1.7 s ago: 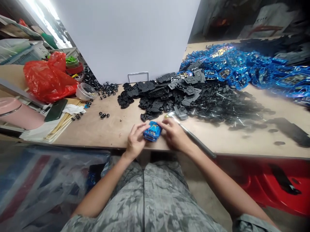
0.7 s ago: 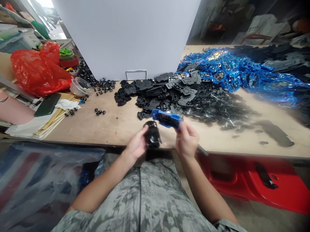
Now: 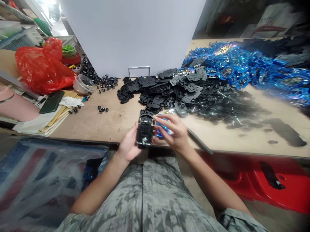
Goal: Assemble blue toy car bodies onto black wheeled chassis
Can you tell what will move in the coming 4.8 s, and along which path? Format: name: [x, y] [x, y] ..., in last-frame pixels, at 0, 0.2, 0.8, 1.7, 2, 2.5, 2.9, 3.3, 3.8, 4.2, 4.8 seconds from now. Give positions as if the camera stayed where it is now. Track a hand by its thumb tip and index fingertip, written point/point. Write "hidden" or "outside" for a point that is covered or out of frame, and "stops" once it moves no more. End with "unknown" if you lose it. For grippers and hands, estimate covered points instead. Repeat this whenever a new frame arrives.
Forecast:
shiny blue toy car body: [164, 128] [162, 125] [162, 124] [142, 125] [138, 125] [137, 125] [135, 124] [138, 124] [141, 126] [144, 128] [140, 131]
black wheeled toy car chassis: [145, 131] [145, 132] [141, 128] [139, 126] [137, 127] [136, 126] [134, 125] [135, 126] [135, 128] [137, 128] [138, 137]
left hand: [139, 123]/[152, 120] [139, 123]/[153, 122] [133, 119]/[148, 117] [132, 115]/[151, 111] [130, 115]/[150, 110] [129, 115]/[148, 110] [128, 114]/[145, 109] [130, 114]/[146, 111] [147, 124]/[148, 123] [149, 128]/[153, 126] [139, 126]/[147, 129]
right hand: [158, 127]/[153, 121] [154, 124]/[149, 119] [170, 137]/[164, 130] [157, 140]/[144, 138] [154, 140]/[139, 138] [150, 141]/[137, 139] [148, 138]/[135, 136] [150, 138]/[137, 135] [154, 142]/[143, 139] [155, 148]/[144, 143] [160, 141]/[156, 131]

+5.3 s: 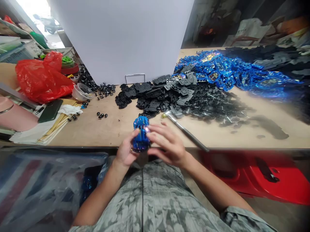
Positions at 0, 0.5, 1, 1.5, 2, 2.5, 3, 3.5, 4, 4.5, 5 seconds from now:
shiny blue toy car body: [141, 133] [147, 128] [144, 129] [146, 133] [146, 132] [145, 131] [145, 132] [144, 136] [145, 139] [148, 138] [148, 139]
black wheeled toy car chassis: [140, 139] [141, 130] [138, 131] [140, 135] [140, 134] [140, 133] [140, 135] [145, 132] [145, 136] [148, 136] [148, 137]
left hand: [140, 129]/[147, 127] [138, 126]/[149, 122] [138, 124]/[145, 126] [141, 127]/[147, 130] [140, 128]/[146, 129] [139, 128]/[147, 126] [141, 126]/[149, 128] [147, 142]/[149, 131] [148, 140]/[148, 135] [149, 139]/[147, 137] [151, 141]/[149, 136]
right hand: [150, 146]/[146, 132] [159, 142]/[152, 134] [157, 144]/[147, 139] [159, 149]/[150, 144] [157, 146]/[148, 141] [154, 142]/[145, 137] [154, 145]/[145, 141] [152, 140]/[151, 126] [152, 141]/[149, 134] [152, 141]/[149, 136] [155, 141]/[149, 136]

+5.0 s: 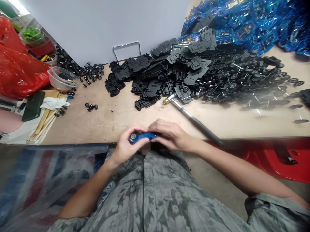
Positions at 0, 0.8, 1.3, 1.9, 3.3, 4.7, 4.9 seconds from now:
shiny blue toy car body: [145, 137] [146, 136] [146, 135] [148, 126] [148, 133] [134, 136] [139, 148]
black wheeled toy car chassis: [144, 134] [146, 134] [145, 133] [148, 131] [148, 136] [132, 130] [138, 143]
left hand: [148, 138]/[146, 133] [148, 138]/[144, 136] [146, 137]/[142, 134] [145, 134]/[144, 129] [147, 137]/[152, 127] [144, 141]/[141, 129] [146, 150]/[145, 137]
right hand: [153, 140]/[146, 134] [150, 141]/[147, 134] [150, 139]/[149, 133] [156, 138]/[153, 123] [155, 134]/[151, 128] [150, 144]/[150, 122] [146, 161]/[140, 144]

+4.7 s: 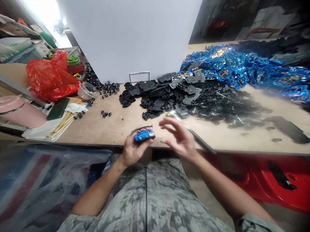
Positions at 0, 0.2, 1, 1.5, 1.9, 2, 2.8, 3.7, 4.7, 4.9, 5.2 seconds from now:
shiny blue toy car body: [144, 135] [150, 141] [150, 144] [148, 142] [148, 140] [149, 140] [147, 126] hidden hidden hidden hidden
black wheeled toy car chassis: [143, 130] [149, 137] [147, 146] [145, 144] [145, 143] [145, 144] [146, 132] [144, 134] stops
small hammer with yellow tip: [191, 132] [191, 132] [191, 132] [191, 132] [191, 132] [191, 132] hidden [190, 131] [171, 139] [168, 149] [169, 149]
left hand: [152, 140]/[151, 130] [153, 147]/[154, 135] [154, 152]/[154, 140] [153, 149]/[152, 138] [151, 149]/[151, 137] [152, 149]/[152, 138] [142, 139]/[148, 127] [146, 139]/[145, 128] stops
right hand: [158, 140]/[159, 124] [157, 147]/[153, 136] [153, 148]/[154, 144] [152, 146]/[152, 141] [152, 143]/[152, 141] [153, 144]/[153, 141] [157, 136]/[160, 134] [197, 146]/[194, 141] [181, 158]/[177, 144] [183, 165]/[178, 151] [184, 166]/[179, 151]

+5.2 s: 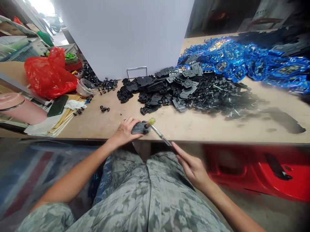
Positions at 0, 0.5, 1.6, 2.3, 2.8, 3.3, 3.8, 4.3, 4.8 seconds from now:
black wheeled toy car chassis: [140, 128] [141, 127] [140, 127] [147, 129] [147, 127] [148, 131] [148, 131] [149, 133] [147, 135]
small hammer with yellow tip: [166, 140] [165, 137] [165, 141] [187, 125] stops
left hand: [142, 134]/[142, 122] [142, 133]/[142, 122] [142, 133]/[142, 122] [150, 134]/[151, 129] [147, 129]/[146, 126] [148, 133]/[146, 126] [148, 133]/[147, 127] [145, 134]/[152, 129] [143, 136]/[150, 130]
right hand: [180, 156]/[175, 142] [178, 149]/[174, 136] [181, 157]/[176, 143] [160, 137]/[157, 126] [152, 133]/[150, 129] [157, 131]/[154, 125] [156, 132]/[154, 128] [157, 134]/[153, 128] [155, 135]/[150, 130]

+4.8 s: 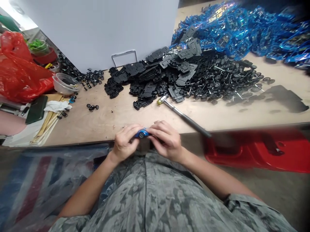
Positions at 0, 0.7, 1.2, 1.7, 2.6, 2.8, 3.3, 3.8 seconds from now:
shiny blue toy car body: [141, 133] [141, 124] [141, 128] [145, 117] [146, 130] [148, 131] [149, 128] [150, 129]
black wheeled toy car chassis: [142, 136] [142, 131] [141, 125] [146, 114] [147, 133] [148, 134] stops
left hand: [138, 136]/[145, 129] [136, 127]/[139, 118] [141, 131]/[141, 126] [143, 125]/[138, 111] [148, 134]/[151, 125] [148, 135]/[153, 125] [151, 134]/[154, 124] [155, 135]/[156, 124]
right hand: [151, 136]/[144, 132] [140, 127]/[143, 120] [146, 129]/[146, 127] [148, 124]/[149, 121] [156, 133]/[150, 126] [157, 133]/[151, 128] [156, 134]/[151, 122] [153, 131]/[150, 128]

